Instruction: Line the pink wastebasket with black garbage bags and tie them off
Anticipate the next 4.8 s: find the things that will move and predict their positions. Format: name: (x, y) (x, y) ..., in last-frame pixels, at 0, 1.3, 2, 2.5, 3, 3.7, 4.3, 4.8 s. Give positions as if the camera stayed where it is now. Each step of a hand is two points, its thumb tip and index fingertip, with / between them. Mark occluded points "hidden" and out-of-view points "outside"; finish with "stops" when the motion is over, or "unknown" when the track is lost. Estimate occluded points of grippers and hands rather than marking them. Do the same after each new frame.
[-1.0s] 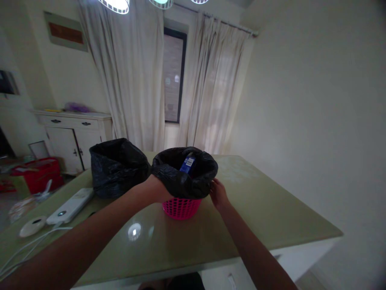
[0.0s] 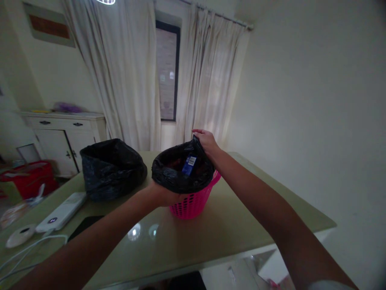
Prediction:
black garbage bag with trash: (183, 167) (192, 159) (184, 164) (186, 165) (190, 162) (183, 168) stops
left hand: (191, 188)/(199, 175) (157, 148)/(158, 140) (126, 134)/(132, 111) (162, 132)/(165, 143) (174, 133)/(174, 145) (190, 144)/(185, 142) (180, 136)/(182, 139) (178, 140)/(179, 146)

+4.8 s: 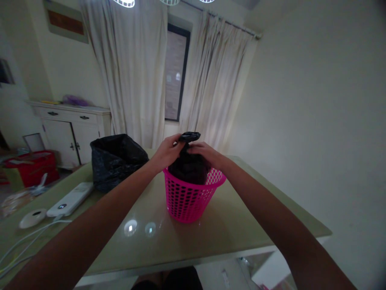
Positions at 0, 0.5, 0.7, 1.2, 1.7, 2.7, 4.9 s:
pink plastic wastebasket: (189, 196) (189, 196) (189, 196) (189, 196) (189, 196) (189, 196) (179, 184)
black garbage bag with trash: (189, 165) (190, 165) (191, 165) (190, 165) (189, 162) hidden (230, 181)
left hand: (188, 139)/(188, 145) (188, 138)/(187, 145) (188, 137)/(187, 145) (189, 138)/(188, 145) (165, 140)/(160, 149) (181, 187)/(189, 173) (162, 177)/(163, 180)
right hand: (186, 152)/(185, 153) (183, 154)/(188, 146) (187, 157)/(189, 148) (187, 154)/(190, 141) (211, 165)/(207, 167) unknown

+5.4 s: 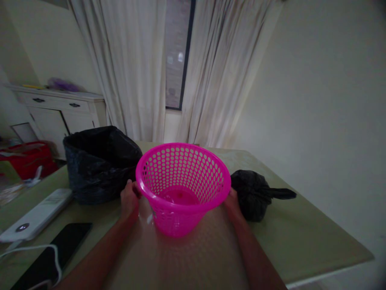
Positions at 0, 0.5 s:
right hand: (217, 186)/(216, 186) (203, 212)/(200, 192)

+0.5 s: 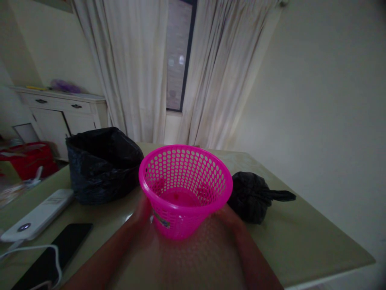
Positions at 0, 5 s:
pink plastic wastebasket: (183, 194) (192, 220)
empty black garbage bag: (104, 165) (105, 93)
right hand: (203, 213)/(201, 193) (262, 167)/(253, 161)

